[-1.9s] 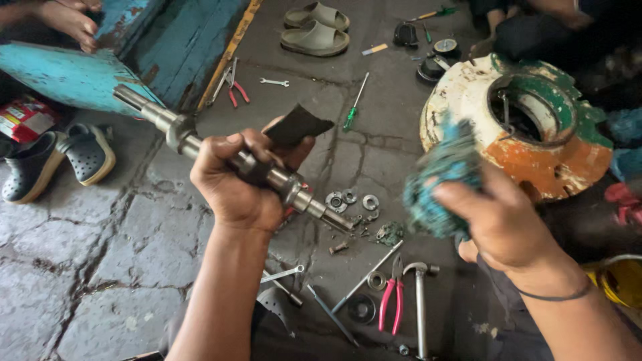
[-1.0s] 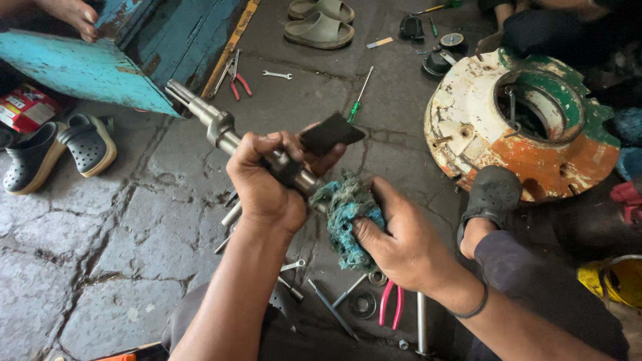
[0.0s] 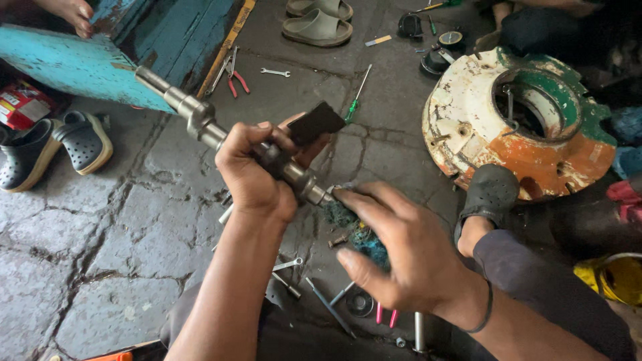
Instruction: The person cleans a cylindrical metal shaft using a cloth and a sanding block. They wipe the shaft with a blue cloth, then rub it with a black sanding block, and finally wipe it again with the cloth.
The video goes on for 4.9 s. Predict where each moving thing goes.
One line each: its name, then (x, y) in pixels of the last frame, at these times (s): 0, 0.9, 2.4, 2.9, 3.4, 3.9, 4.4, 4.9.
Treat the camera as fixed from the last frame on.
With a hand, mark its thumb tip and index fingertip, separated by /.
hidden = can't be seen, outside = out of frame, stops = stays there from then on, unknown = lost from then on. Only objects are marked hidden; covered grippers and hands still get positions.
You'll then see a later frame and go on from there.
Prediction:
steel crankshaft: (251, 147) (260, 154) (256, 157) (268, 160) (261, 155) (260, 153) (259, 154) (256, 157)
blue-green rag: (361, 233) (368, 239) (367, 229) (371, 241) (369, 242) (368, 245) (381, 238) (423, 216)
black sandpaper piece: (315, 123) (318, 129) (305, 127) (314, 126) (313, 125) (313, 125) (306, 115) (295, 113)
left hand: (260, 129)/(278, 139) (264, 132)/(272, 141) (252, 129)/(257, 138) (259, 129)/(266, 139) (260, 129)/(267, 139) (258, 128)/(264, 139) (242, 126)/(254, 138) (225, 127)/(249, 141)
right hand: (345, 255)/(341, 194) (340, 212)/(353, 209) (341, 219)/(356, 208) (349, 209)/(352, 202) (346, 211)/(359, 202) (345, 212)/(367, 207) (383, 227)/(387, 209) (435, 187)/(427, 172)

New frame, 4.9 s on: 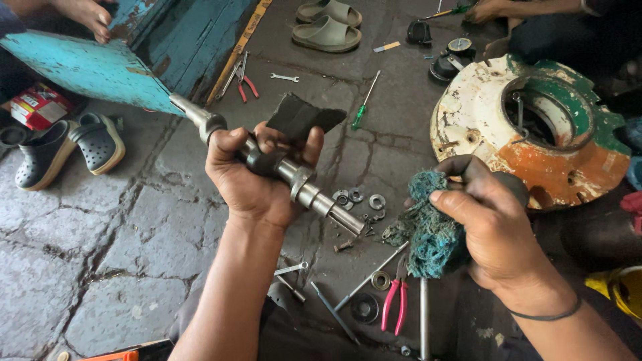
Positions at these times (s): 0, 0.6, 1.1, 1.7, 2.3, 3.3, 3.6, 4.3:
steel crankshaft: (263, 160) (267, 159) (265, 155) (267, 158) (270, 158) (277, 162) (279, 169) (316, 184)
blue-green rag: (429, 223) (415, 181) (347, 217) (345, 207) (349, 216) (364, 220) (445, 170) (430, 122)
black sandpaper piece: (303, 117) (321, 125) (334, 135) (335, 134) (336, 136) (338, 132) (333, 134) (393, 197)
left hand: (233, 131)/(257, 145) (247, 135)/(270, 142) (269, 142)/(292, 152) (280, 142)/(300, 153) (278, 144)/(300, 154) (267, 140)/(289, 153) (258, 147)/(282, 157) (304, 169)/(333, 193)
right hand: (441, 194)/(433, 179) (455, 145)/(419, 144) (333, 227)/(336, 198) (342, 224)/(356, 185) (335, 237)/(344, 214) (359, 198)/(350, 210) (439, 157)/(437, 146) (442, 141)/(457, 87)

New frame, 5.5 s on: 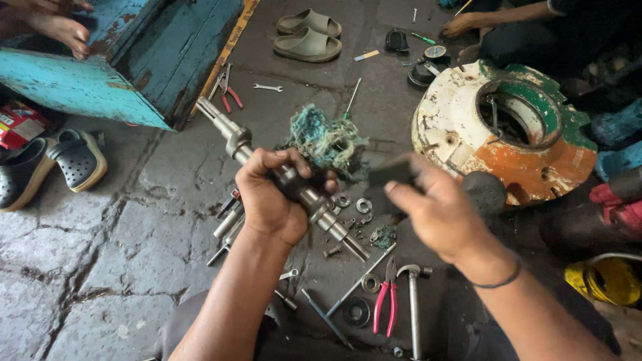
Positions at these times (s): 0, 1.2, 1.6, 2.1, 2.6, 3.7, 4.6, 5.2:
steel crankshaft: (283, 178) (276, 174) (290, 180) (282, 169) (304, 153) (389, 114) (385, 116) (379, 122)
blue-green rag: (327, 140) (324, 129) (339, 150) (338, 140) (338, 147) (341, 229) (348, 244) (341, 279)
black sandpaper piece: (393, 180) (374, 280) (373, 249) (391, 224) hidden hidden hidden hidden
left hand: (277, 153)/(294, 167) (260, 150)/(298, 158) (288, 145)/(311, 162) (273, 140)/(334, 159) (274, 144)/(332, 157) (355, 227)/(337, 215) (357, 225)/(341, 217) (367, 248)/(352, 221)
right hand: (385, 188)/(375, 179) (334, 258)/(332, 274) (361, 259)/(369, 249) (381, 186)/(364, 208) (354, 248)/(362, 265) (395, 195)/(391, 217) (391, 191)/(390, 214) (384, 198)/(387, 222)

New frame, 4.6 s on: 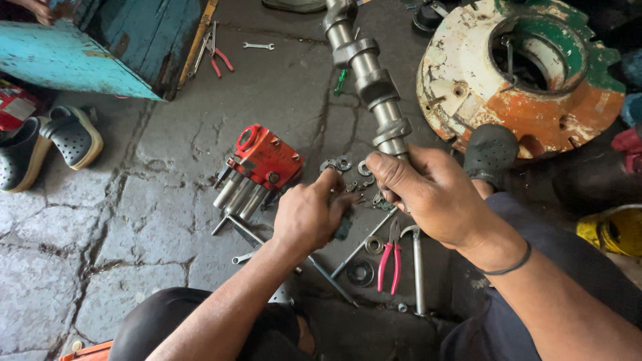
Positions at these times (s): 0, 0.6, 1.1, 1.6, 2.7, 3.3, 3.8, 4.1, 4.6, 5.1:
steel crankshaft: (366, 72) (360, 80) (302, 139) (274, 146) (268, 153) (260, 150) (266, 150) (272, 156) (284, 153) (292, 166)
blue-green rag: (341, 219) (336, 254) (310, 254) stops
black sandpaper piece: hidden hidden (378, 200) (400, 147) (348, 144) (301, 178) (351, 177) (340, 153) (358, 153) (340, 186)
left hand: (349, 199)/(332, 191) (360, 222)/(344, 194) (280, 100)/(311, 133) (270, 115)/(273, 141) (266, 117)/(263, 135) (267, 124)/(262, 141) (274, 134)/(271, 143) (275, 135)/(273, 151) (299, 136)/(294, 143) (294, 139)/(297, 142)
right hand: (377, 160)/(378, 186) (369, 169)/(376, 194) (346, 213)/(368, 194) (420, 146)/(408, 122) (359, 149)/(346, 134) (317, 197)/(302, 167) (328, 175)/(319, 165) (370, 159)/(351, 134) (368, 150)/(367, 132) (351, 184)/(354, 172)

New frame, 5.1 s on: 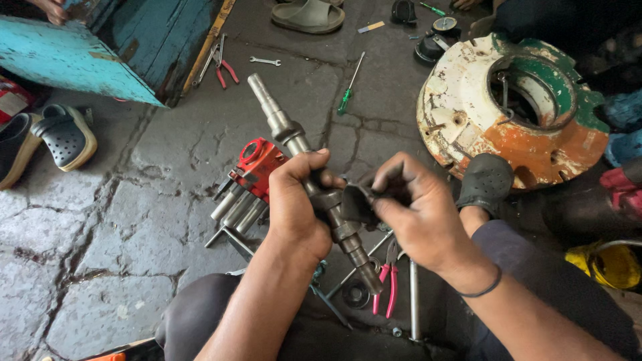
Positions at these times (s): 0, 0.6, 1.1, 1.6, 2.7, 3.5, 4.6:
black sandpaper piece: (361, 204) (366, 190) (354, 189) hidden (358, 193) hidden (371, 198)
left hand: (319, 155)/(322, 158) (310, 151)/(308, 161) (317, 155)/(312, 165) (316, 157)/(311, 167) (320, 154)/(316, 162) (311, 148)/(309, 160) (265, 117)/(314, 139)
right hand: (372, 203)/(377, 192) (364, 206)/(367, 181) (378, 205)/(352, 197) (383, 207)/(349, 195) (374, 197)/(354, 185) (378, 205)/(350, 196) (374, 208)/(370, 195)

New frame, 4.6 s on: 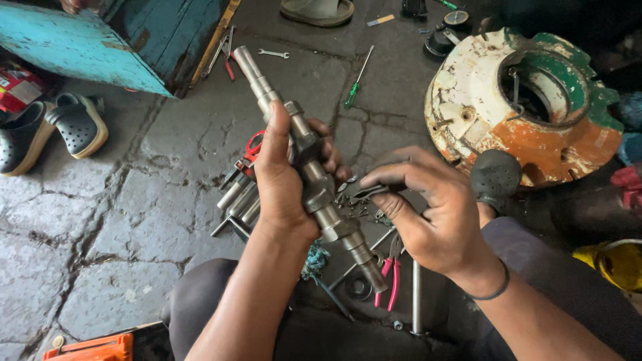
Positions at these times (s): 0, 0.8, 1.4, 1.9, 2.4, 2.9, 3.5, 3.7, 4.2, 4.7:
steel crankshaft: (309, 168) (314, 172) (305, 163) (304, 176) (287, 178) (280, 173) (281, 180) (276, 175) (284, 179) (297, 183)
black sandpaper piece: (373, 191) (360, 213) (383, 191) (400, 175) (363, 212) (367, 191) (368, 211) (371, 196) (395, 172) (400, 179)
left hand: (269, 107)/(317, 131) (301, 109)/(315, 141) (316, 126)/(327, 148) (290, 132)/(300, 145) (269, 128)/(280, 147) (269, 129)/(277, 146) (262, 133)/(269, 142) (260, 133)/(270, 146) (263, 133)/(271, 147) (271, 133)/(274, 144)
right hand: (376, 200)/(372, 187) (371, 209)/(352, 204) (385, 227)/(352, 201) (395, 177)/(386, 166) (351, 212)/(352, 189) (353, 185)/(364, 176) (355, 192)/(359, 175) (366, 194)/(369, 179) (390, 177)/(391, 167) (384, 186)/(382, 176)

